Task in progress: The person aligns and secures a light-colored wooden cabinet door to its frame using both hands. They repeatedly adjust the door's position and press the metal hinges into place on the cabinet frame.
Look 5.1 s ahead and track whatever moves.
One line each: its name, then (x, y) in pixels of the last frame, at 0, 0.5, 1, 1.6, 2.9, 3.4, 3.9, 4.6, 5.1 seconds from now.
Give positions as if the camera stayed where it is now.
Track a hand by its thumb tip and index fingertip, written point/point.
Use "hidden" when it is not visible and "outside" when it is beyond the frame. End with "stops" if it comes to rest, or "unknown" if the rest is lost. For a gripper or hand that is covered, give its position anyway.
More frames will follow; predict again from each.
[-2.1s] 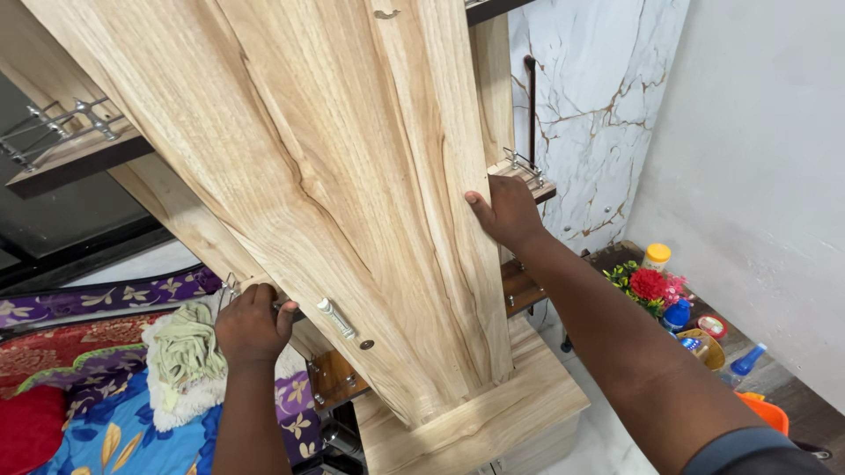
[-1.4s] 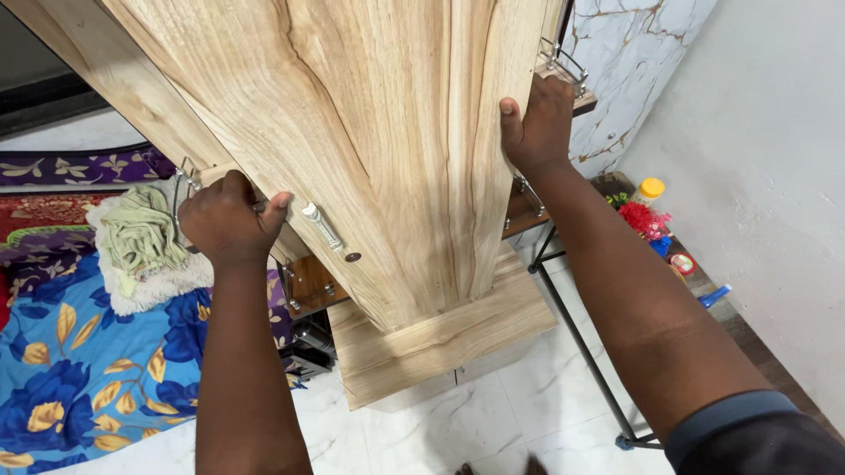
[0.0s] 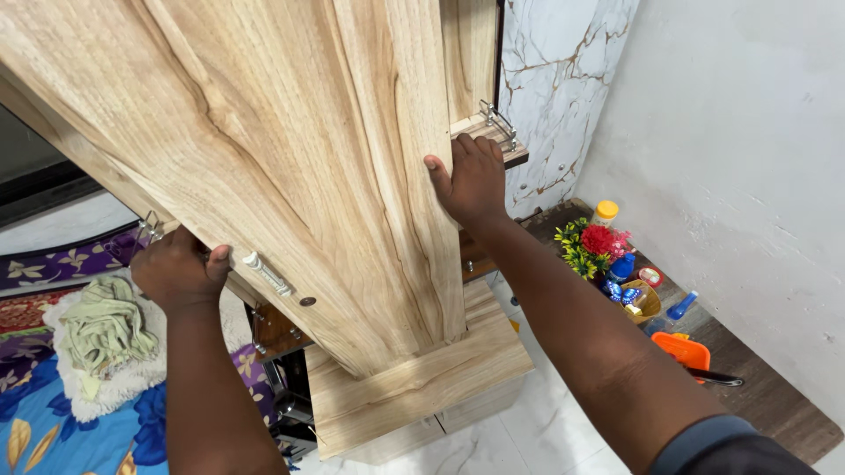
left hand: (232, 237)/(199, 243) (234, 238)/(207, 241) (242, 235)/(204, 252) (247, 238)/(206, 264) (229, 249)/(201, 272) (224, 255)/(201, 271) (224, 259)/(200, 270) (216, 251)/(195, 246) (219, 251)/(195, 241)
right hand: (427, 157)/(450, 155) (431, 152)/(448, 148) (435, 155)/(447, 145) (439, 150)/(445, 135) (428, 149)/(447, 142) (428, 153)/(448, 146) (424, 153)/(447, 153) stops

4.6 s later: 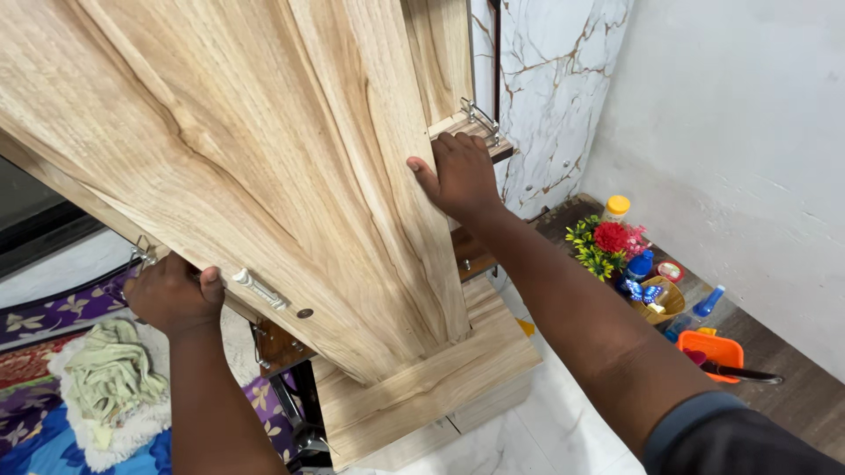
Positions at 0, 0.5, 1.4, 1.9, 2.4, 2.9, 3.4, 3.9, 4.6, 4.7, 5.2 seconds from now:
left hand: (213, 264)/(193, 261) (216, 265)/(194, 257) (227, 254)/(201, 276) (230, 264)/(202, 292) (231, 273)/(202, 300) (226, 271)/(205, 296) (227, 270)/(203, 285) (216, 270)/(195, 284) (213, 270)/(195, 271) (212, 270)/(193, 269) (211, 268)/(197, 264)
right hand: (410, 159)/(436, 162) (411, 156)/(432, 159) (415, 157)/(431, 150) (414, 155)/(427, 150) (409, 149)/(425, 137) (410, 149)/(424, 133) (413, 154)/(425, 149) (410, 153)/(425, 153) (410, 159)/(424, 152) (407, 159)/(428, 152) (410, 162)/(431, 154)

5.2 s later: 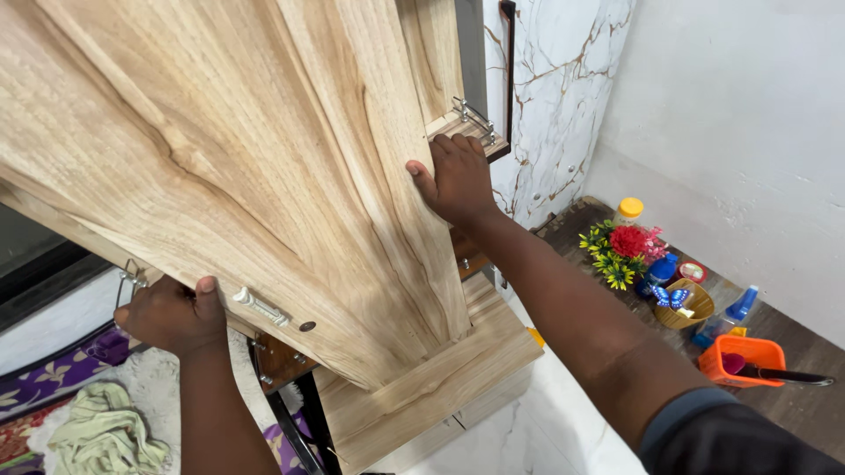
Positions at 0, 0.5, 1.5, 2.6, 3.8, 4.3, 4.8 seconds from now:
tall light wooden dressing cabinet: (300, 206) (298, 202) (301, 200) (300, 205) (286, 215) stops
left hand: (210, 278)/(196, 274) (212, 274)/(195, 278) (220, 262)/(191, 287) (226, 280)/(195, 307) (198, 293)/(178, 308) (199, 288)/(181, 297) (195, 284)/(178, 291)
right hand: (409, 163)/(429, 154) (408, 157)/(425, 152) (413, 159)/(426, 148) (406, 154)/(415, 144) (391, 160)/(422, 167) (394, 167)/(421, 173) (394, 170)/(421, 174)

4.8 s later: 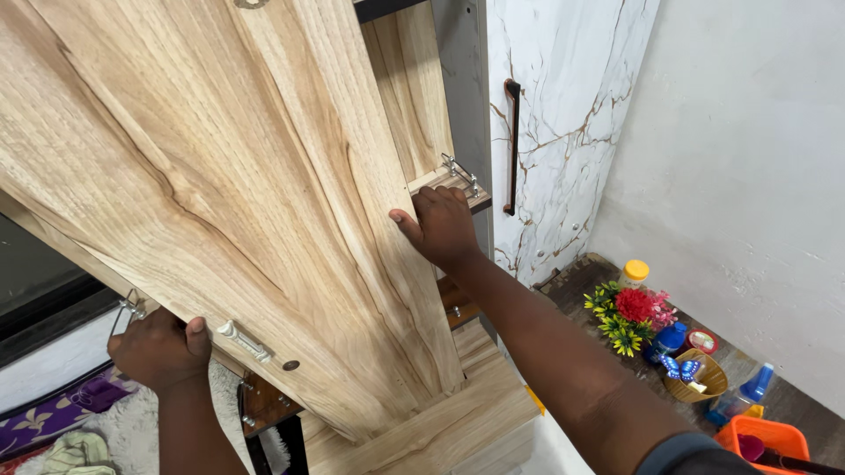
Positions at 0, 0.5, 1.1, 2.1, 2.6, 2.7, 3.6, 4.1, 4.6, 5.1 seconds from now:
tall light wooden dressing cabinet: (287, 247) (296, 246) (302, 243) stops
left hand: (200, 310)/(184, 315) (210, 309)/(193, 327) (218, 306)/(199, 320) (224, 306)/(198, 334) (230, 308)/(204, 333) (231, 309)/(205, 333) (234, 305)/(208, 333) (243, 312)/(205, 340) (242, 320)/(202, 331) (236, 323)/(198, 328)
right hand: (392, 213)/(418, 217) (399, 212)/(420, 207) (408, 211)/(421, 195) (412, 213)/(427, 189) (413, 207)/(425, 183) (414, 205)/(421, 185) (410, 195)/(419, 175) (401, 195)/(408, 181) (399, 195)/(411, 183) (399, 193)/(415, 189)

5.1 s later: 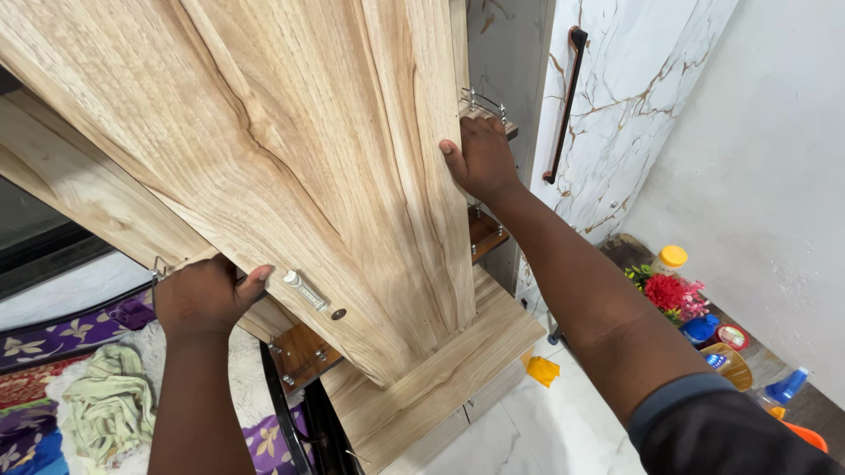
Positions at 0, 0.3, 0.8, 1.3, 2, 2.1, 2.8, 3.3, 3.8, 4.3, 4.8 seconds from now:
tall light wooden dressing cabinet: (341, 189) (339, 188) (338, 188) (330, 186) (323, 181) (324, 181) (336, 182) stops
left hand: (274, 270)/(234, 276) (270, 266)/(227, 282) (265, 265)/(225, 271) (255, 258)/(215, 260) (246, 251)/(206, 251) (251, 249)/(210, 242) (259, 246)/(209, 252) (254, 243)/(217, 249) (247, 242)/(213, 253) (252, 246)/(216, 249) (254, 250)/(216, 259)

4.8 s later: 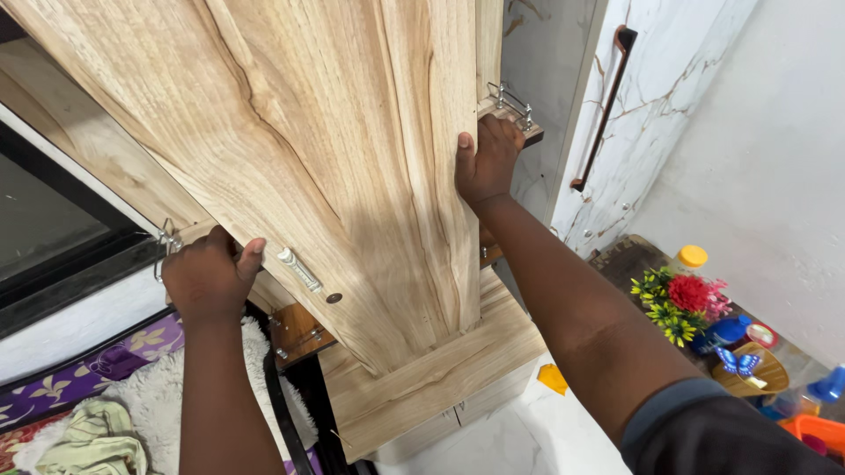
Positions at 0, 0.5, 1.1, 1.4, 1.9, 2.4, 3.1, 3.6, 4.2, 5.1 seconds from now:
left hand: (267, 237)/(229, 246) (273, 243)/(236, 256) (272, 248)/(235, 269) (273, 249)/(235, 272) (272, 249)/(234, 271) (269, 252)/(230, 271) (278, 240)/(237, 250) (274, 251)/(235, 270) (264, 248)/(224, 273) (257, 240)/(217, 264)
right hand: (462, 135)/(463, 133) (465, 136)/(464, 131) (461, 133)/(460, 124) (458, 134)/(460, 126) (458, 133)/(461, 125) (459, 141)/(462, 137) (455, 122)/(463, 114) (453, 132)/(459, 132) (452, 135)/(467, 145) (448, 130)/(468, 143)

